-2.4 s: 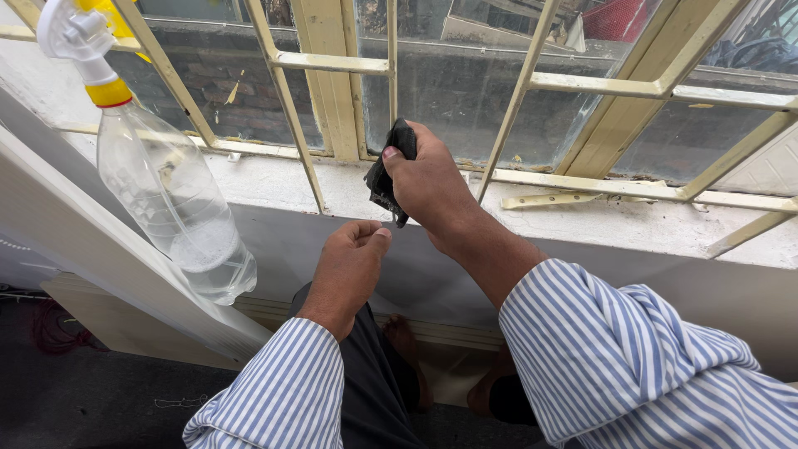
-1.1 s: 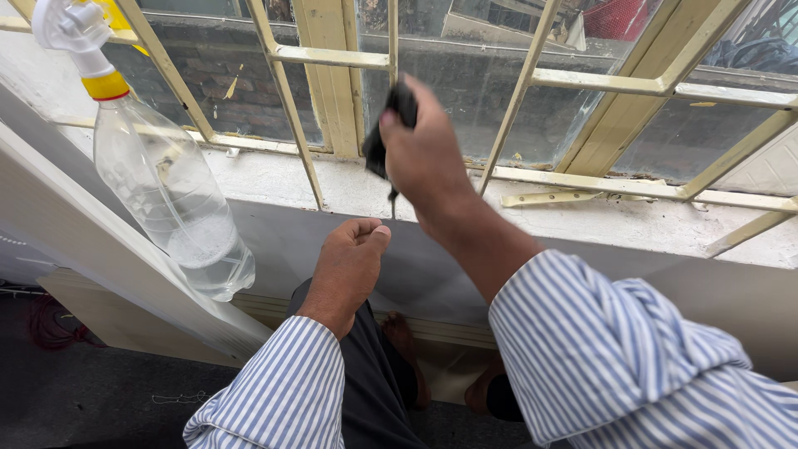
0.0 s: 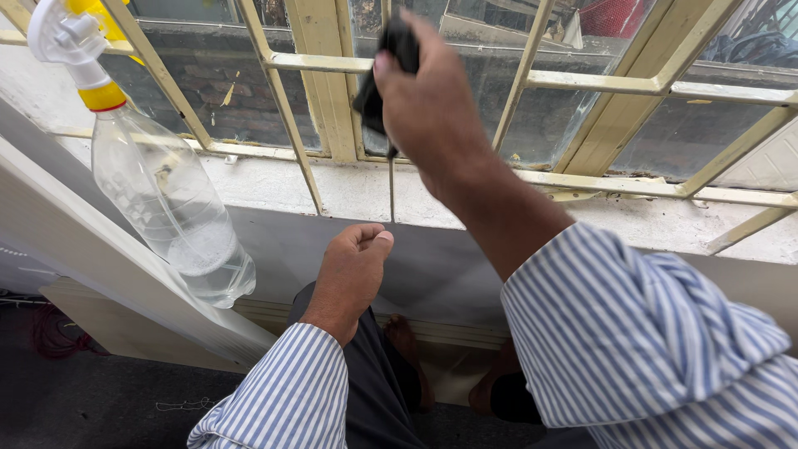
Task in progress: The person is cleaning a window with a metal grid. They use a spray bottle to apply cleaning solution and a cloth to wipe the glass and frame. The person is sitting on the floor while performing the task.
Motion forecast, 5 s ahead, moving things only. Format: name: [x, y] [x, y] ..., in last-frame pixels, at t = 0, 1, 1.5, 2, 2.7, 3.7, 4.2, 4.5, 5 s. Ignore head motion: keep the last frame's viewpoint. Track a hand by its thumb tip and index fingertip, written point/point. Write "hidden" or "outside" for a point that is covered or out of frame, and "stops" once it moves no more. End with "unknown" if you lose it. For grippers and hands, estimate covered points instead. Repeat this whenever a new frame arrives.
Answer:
black cloth: [383, 82] [383, 111] [370, 60] [381, 102] [378, 109] [380, 169] [381, 161] stops
left hand: [386, 235]/[383, 233] [390, 236]/[386, 233] [390, 238]/[387, 234] [390, 238]/[386, 234] [381, 239]/[378, 235] [370, 241]/[367, 239] [369, 237]/[367, 234] stops
right hand: [383, 64]/[394, 36] [380, 96]/[385, 67] [372, 16]/[381, 15] [379, 75]/[388, 53] [380, 84]/[381, 72] [376, 144]/[383, 133] [373, 133]/[374, 123] [377, 136]/[384, 119] [374, 132]/[373, 125]

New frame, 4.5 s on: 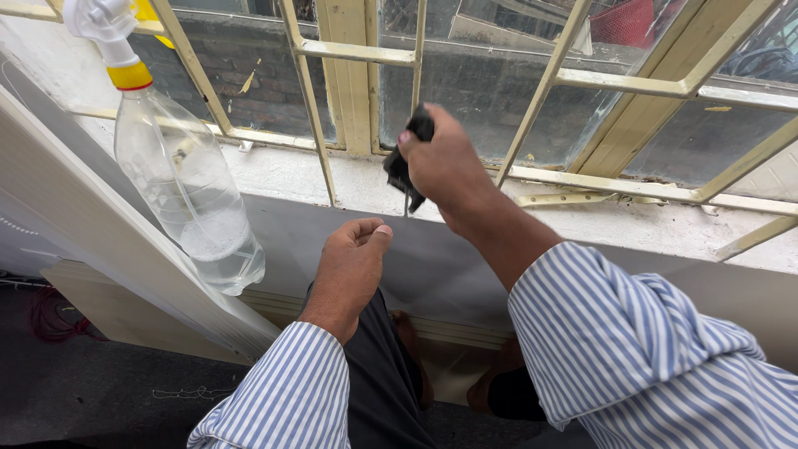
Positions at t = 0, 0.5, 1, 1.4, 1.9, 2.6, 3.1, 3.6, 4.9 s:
black cloth: [403, 158] [401, 157] [401, 168] [409, 118] [406, 140] [451, 162] [573, 142] [513, 157] [761, 94]
left hand: [384, 229]/[381, 227] [384, 228]/[381, 227] [390, 228]/[389, 227] [391, 229]/[388, 227] [393, 233]/[390, 232] [414, 234]/[410, 233] [428, 229]/[424, 229] [441, 219]/[434, 219] [505, 203]/[493, 203]
right hand: [399, 131]/[405, 114] [397, 127]/[394, 120] [398, 143]/[394, 135] [404, 98]/[405, 74] [398, 118]/[396, 117] [455, 146]/[444, 145] [598, 122]/[593, 117] [526, 142]/[526, 125] [766, 106]/outside

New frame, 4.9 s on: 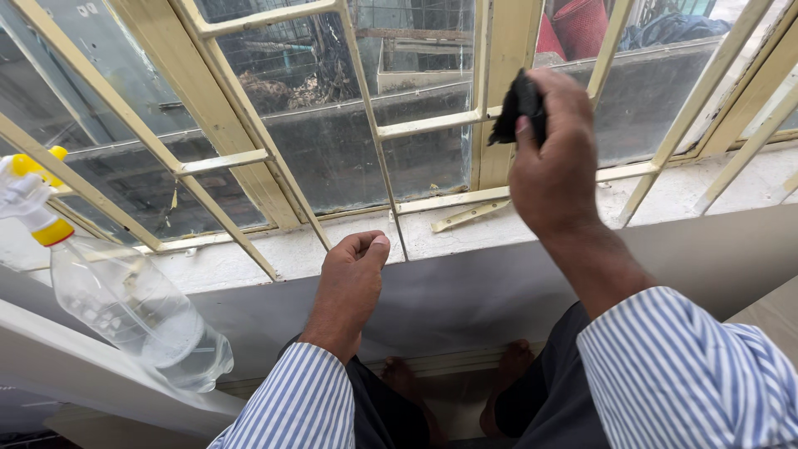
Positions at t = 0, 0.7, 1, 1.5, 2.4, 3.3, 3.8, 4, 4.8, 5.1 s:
black cloth: [516, 110] [457, 122] [455, 120] [461, 126] [423, 196] [179, 277] [79, 321] [65, 313] [59, 278] [74, 278]
clear spray bottle with yellow and white nozzle: [118, 297] [118, 297] [118, 297] [118, 297] [118, 297] [118, 297] [118, 297] [93, 242] [76, 275] [106, 284]
left hand: [382, 241]/[384, 240] [372, 233]/[377, 233] [342, 224]/[352, 228] [338, 232]/[352, 238] [330, 219]/[340, 223] [170, 240]/[200, 252] [78, 276]/[105, 288] [60, 269]/[88, 283] [40, 240]/[65, 256] [52, 241]/[76, 255]
right hand: [525, 116]/[532, 73] [463, 132]/[476, 85] [454, 126]/[475, 86] [457, 131]/[471, 102] [418, 192]/[434, 180] [193, 233]/[218, 245] [18, 209]/[87, 192] [22, 201]/[86, 188] [2, 207]/[38, 208] [35, 220]/[70, 223]

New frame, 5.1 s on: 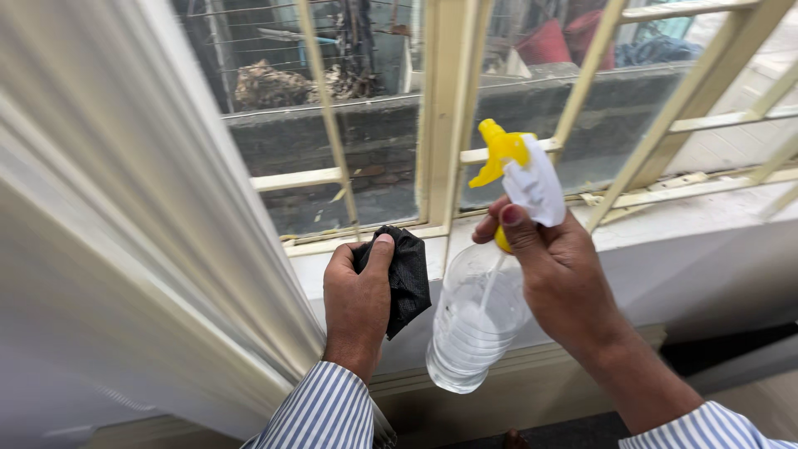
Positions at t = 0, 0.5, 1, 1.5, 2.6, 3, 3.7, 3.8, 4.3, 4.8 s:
black cloth: [403, 279] [497, 260] [631, 245] [649, 237] [677, 212] [682, 210] [673, 215] [655, 222] [532, 256] [444, 249]
clear spray bottle with yellow and white nozzle: [489, 282] [609, 253] [718, 217] [662, 199] [738, 193] [715, 215] [693, 229] stops
left hand: [382, 239]/[387, 254] [485, 217]/[481, 227] [626, 196]/[618, 213] [642, 191]/[638, 206] [675, 170]/[667, 187] [676, 168]/[666, 185] [652, 186]/[639, 201] [640, 191]/[628, 209] [527, 211]/[524, 231] [406, 227]/[417, 244]
right hand: [508, 211]/[490, 215] [691, 175]/[661, 178] outside outside/[747, 87] outside outside [683, 221]/[686, 184] [653, 235]/[661, 189] [509, 309]/[533, 206] [452, 242]/[435, 245]

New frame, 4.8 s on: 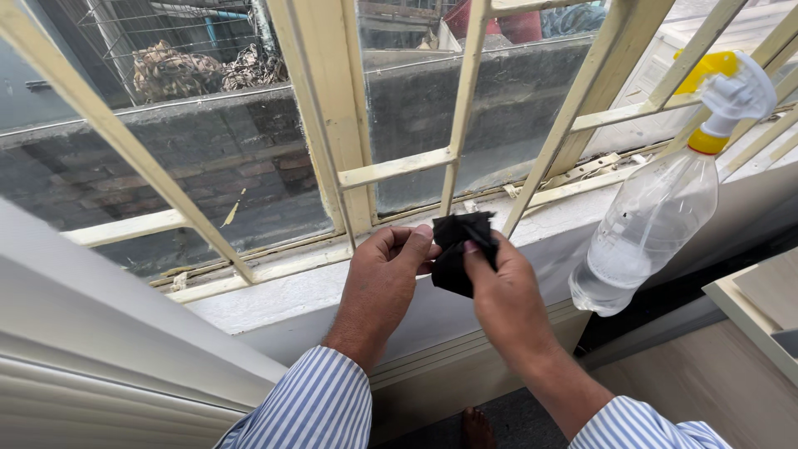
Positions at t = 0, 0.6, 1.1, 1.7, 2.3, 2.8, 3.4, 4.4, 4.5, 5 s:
black cloth: [460, 249] [512, 172] [530, 189] [535, 222] [470, 233] [390, 246] [313, 186] [293, 212] [288, 213] [183, 197]
white vertical blinds: [94, 355] [94, 355] [65, 254] [29, 252] outside outside outside outside outside outside
left hand: [424, 227]/[433, 243] [353, 243]/[362, 246] [312, 254]/[324, 258] [285, 247]/[299, 248] [185, 261]/[203, 263] [185, 238]/[191, 233] [193, 251]/[200, 238] [207, 250]/[212, 238] [204, 250]/[208, 239] [190, 255]/[194, 246]
right hand: [469, 243]/[451, 245] [520, 143]/[513, 136] [513, 193]/[517, 185] [531, 221]/[538, 205] [464, 235]/[466, 220] [385, 250]/[386, 225] [310, 182]/[318, 154] [289, 207]/[308, 168] [289, 214]/[303, 169] [228, 208]/[186, 173]

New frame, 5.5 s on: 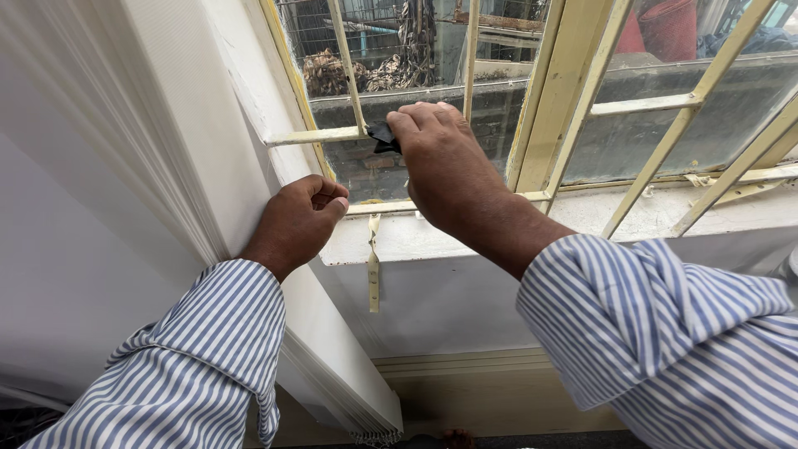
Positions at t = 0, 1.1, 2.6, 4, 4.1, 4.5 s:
black cloth: [384, 137] [303, 180] [382, 222] [386, 229] [385, 224] [390, 233]
white vertical blinds: [187, 175] [186, 189] [193, 182] [185, 192] [189, 190] [205, 176]
left hand: [343, 201]/[341, 197] [341, 213]/[334, 207] [343, 211]/[341, 197] [332, 215]/[327, 199] [338, 215]/[334, 200] [352, 213]/[348, 199]
right hand: [417, 150]/[393, 117] [340, 191]/[302, 158] [407, 231]/[383, 194] [418, 235]/[379, 203] [417, 234]/[380, 201] [428, 235]/[382, 208]

